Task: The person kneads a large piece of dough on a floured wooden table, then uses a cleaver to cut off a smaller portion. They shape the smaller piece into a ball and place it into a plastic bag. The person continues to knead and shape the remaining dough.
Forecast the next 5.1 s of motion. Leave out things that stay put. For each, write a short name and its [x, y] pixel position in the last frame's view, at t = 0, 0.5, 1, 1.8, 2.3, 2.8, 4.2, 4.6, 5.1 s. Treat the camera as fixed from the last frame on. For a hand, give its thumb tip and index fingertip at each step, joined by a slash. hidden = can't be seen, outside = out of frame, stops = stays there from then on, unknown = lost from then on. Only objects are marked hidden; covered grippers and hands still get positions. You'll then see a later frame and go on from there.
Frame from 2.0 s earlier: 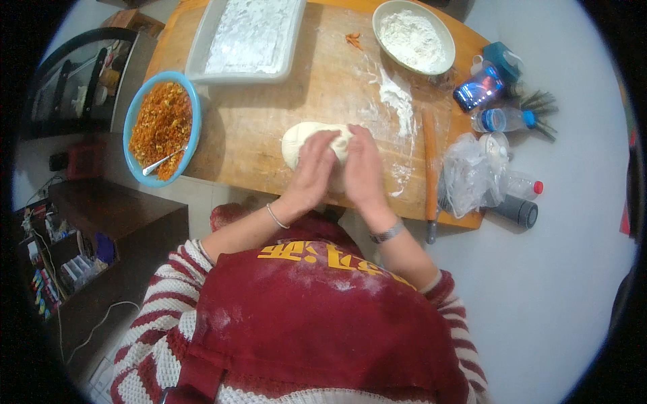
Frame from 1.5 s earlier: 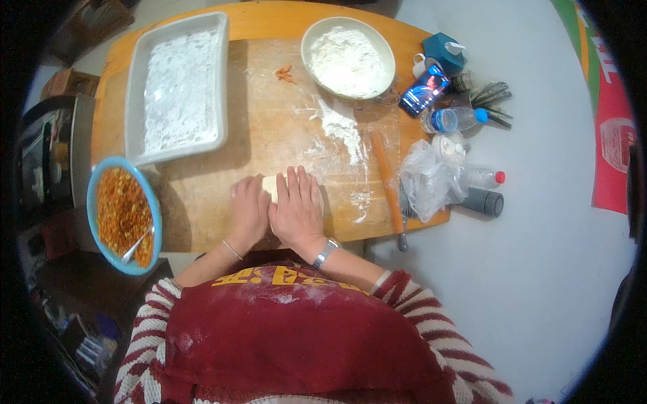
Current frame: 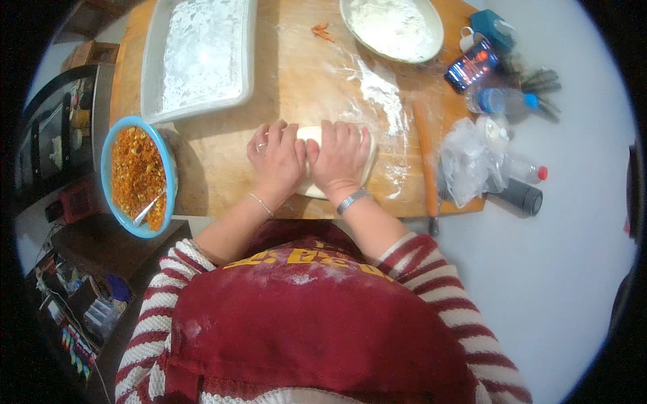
large piece of white dough: [315, 160] [317, 141] [318, 178] [318, 144] [308, 159] [318, 157] [314, 154] [315, 162] [312, 179]
left hand: [300, 145]/[295, 127] [297, 110]/[292, 113] [316, 191]/[315, 173] [321, 117]/[315, 111] [327, 141]/[318, 136] [324, 154]/[320, 133] [303, 142]/[292, 128] [309, 155]/[296, 139] [299, 197]/[299, 175]
right hand: [312, 142]/[326, 126] [314, 105]/[328, 105] [326, 192]/[334, 172] [334, 114]/[341, 112] [342, 132]/[344, 136] [330, 150]/[337, 136] [324, 146]/[342, 136] [345, 143]/[350, 140] [372, 140]/[377, 121]

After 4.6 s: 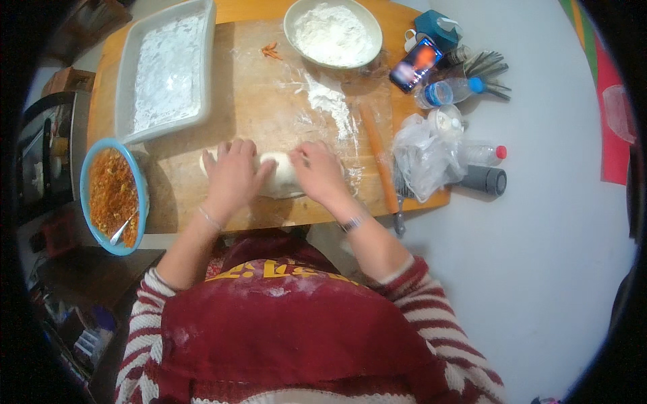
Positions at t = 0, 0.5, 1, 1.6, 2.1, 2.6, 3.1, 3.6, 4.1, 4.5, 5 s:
large piece of white dough: [273, 173] [271, 188] [271, 193] [271, 198] [264, 204] [264, 205] [276, 180] [271, 155] [311, 186] [299, 174] [288, 178]
left hand: [266, 166]/[253, 153] [261, 207]/[258, 186] [261, 214]/[259, 192] [271, 223]/[276, 193] [262, 228]/[275, 204] [266, 227]/[278, 203] [249, 156]/[240, 149] [239, 150]/[223, 149] [307, 194]/[317, 169] [243, 173]/[245, 177] [265, 166]/[259, 154]
right hand: [298, 151]/[305, 149] [325, 147]/[329, 130] [334, 164]/[328, 145] [351, 198]/[366, 175] [315, 157]/[330, 125] [321, 192]/[302, 173] [305, 201]/[322, 168] [313, 151]/[308, 160] [294, 187]/[316, 156] [338, 174]/[347, 161] [307, 172]/[308, 147]

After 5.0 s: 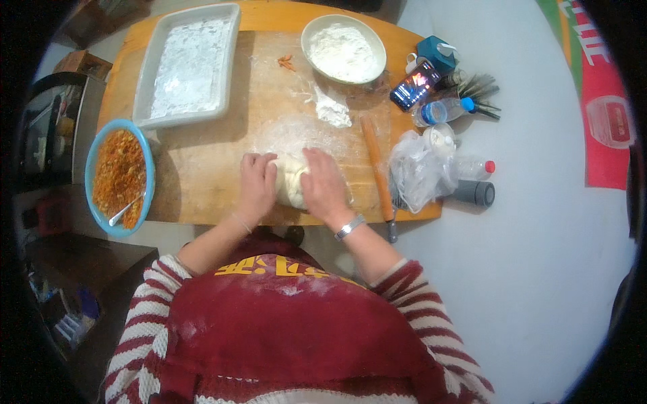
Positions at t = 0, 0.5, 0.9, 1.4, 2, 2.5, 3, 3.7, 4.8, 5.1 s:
large piece of white dough: [291, 180] [299, 179] [299, 172] [291, 199] [296, 176] [289, 173] [290, 190] [291, 168] [291, 178] [293, 169]
left hand: [271, 166]/[266, 155] [287, 152]/[284, 141] [285, 135]/[280, 136] [284, 203]/[283, 188] [284, 149]/[281, 145] [288, 132]/[283, 137] [288, 203]/[286, 180] [290, 134]/[284, 134] [287, 165]/[285, 153] [291, 140]/[286, 142]
right hand: [309, 175]/[312, 152] [294, 152]/[301, 149] [295, 128]/[303, 137] [294, 199]/[300, 184] [294, 142]/[299, 144] [297, 132]/[300, 144] [295, 200]/[301, 181] [300, 127]/[306, 133] [298, 162]/[306, 156] [307, 131]/[310, 139]

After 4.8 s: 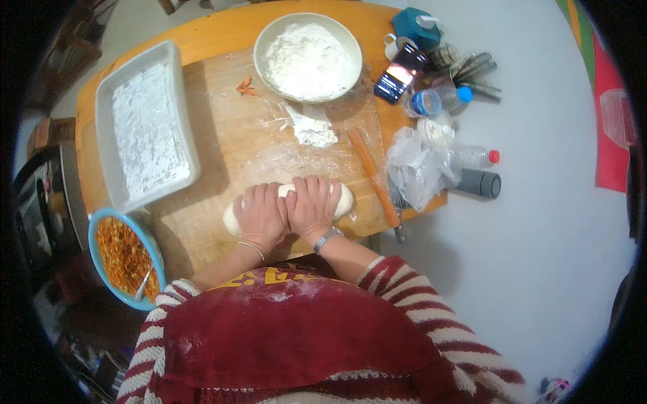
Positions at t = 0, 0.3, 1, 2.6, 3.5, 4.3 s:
large piece of white dough: [288, 207] [287, 197] [290, 191] [285, 186] stops
cleaver with dark blade: [396, 200] [396, 200] [391, 192] [403, 224] [403, 222] [356, 209]
left hand: [280, 200]/[274, 186] [277, 169]/[272, 171] [250, 211]/[249, 205] [334, 171]/[335, 168] [335, 162]/[332, 157] [290, 236]/[292, 229]
right hand: [291, 194]/[297, 184] [291, 159]/[297, 164] [393, 227]/[402, 214] [395, 259]/[389, 265] [398, 257]/[392, 265] [362, 254]/[365, 249]

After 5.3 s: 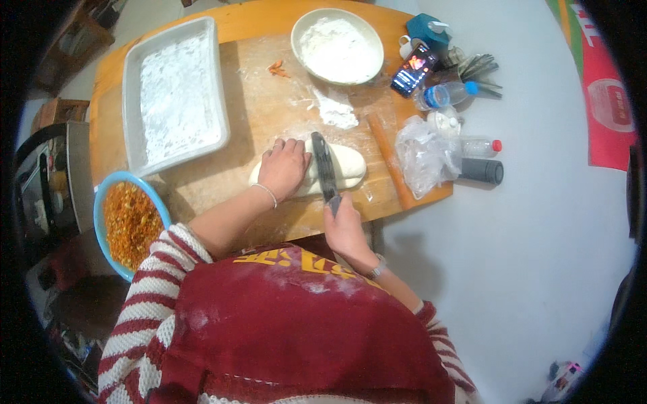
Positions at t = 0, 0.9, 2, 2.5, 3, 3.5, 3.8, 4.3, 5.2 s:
large piece of white dough: [305, 169] [287, 200] [289, 199] [357, 226] [375, 240] [401, 231] [409, 214] [418, 219] [432, 223]
smaller portion of white dough: hidden [336, 160] [336, 160] [336, 160] [351, 161] [319, 174] stops
cleaver with dark blade: [325, 170] [383, 194] [380, 194] [404, 193] [404, 193] [404, 193] [404, 193] [404, 193] [392, 188]
left hand: [308, 156]/[299, 150] [303, 215]/[303, 180] [299, 207]/[297, 174] [358, 226]/[349, 193] [354, 183]/[361, 144] [389, 223]/[394, 189] [410, 208]/[402, 187] [426, 223]/[407, 189] [410, 206]/[399, 210]
right hand: [328, 208]/[337, 203] [366, 228]/[379, 215] [362, 213]/[372, 201] [382, 196]/[357, 189] [403, 214]/[371, 204] [425, 214]/[403, 200] [442, 216]/[418, 200] [440, 208]/[413, 195] [453, 211]/[428, 196]

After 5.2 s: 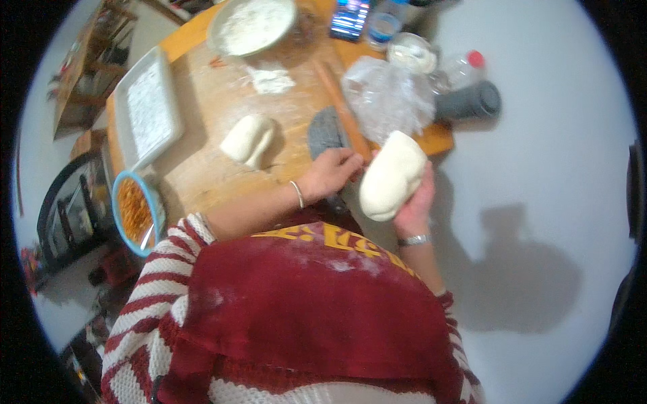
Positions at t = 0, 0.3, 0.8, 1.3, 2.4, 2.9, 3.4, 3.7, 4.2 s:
large piece of white dough: [392, 176] [351, 176] [317, 184] [254, 152] [226, 154] [237, 145] [196, 157] stops
smaller portion of white dough: [249, 140] [254, 132] [258, 132] [193, 168] [277, 189] [289, 166] [273, 138] [288, 165] [258, 140]
left hand: [360, 158]/[357, 165] [276, 136]/[260, 117] [276, 149]/[257, 112] [199, 168]/[209, 146] [267, 147]/[283, 133] [252, 147]/[241, 118] [231, 146]/[224, 126] [273, 104]/[272, 92] [256, 136]/[264, 128]
right hand: [431, 161]/[397, 145] [394, 150]/[359, 144] [355, 160]/[336, 153] [285, 138]/[281, 137] [319, 153]/[299, 152] [317, 151]/[307, 149] [301, 125]/[303, 121] [318, 157]/[315, 152] [294, 139]/[289, 135]

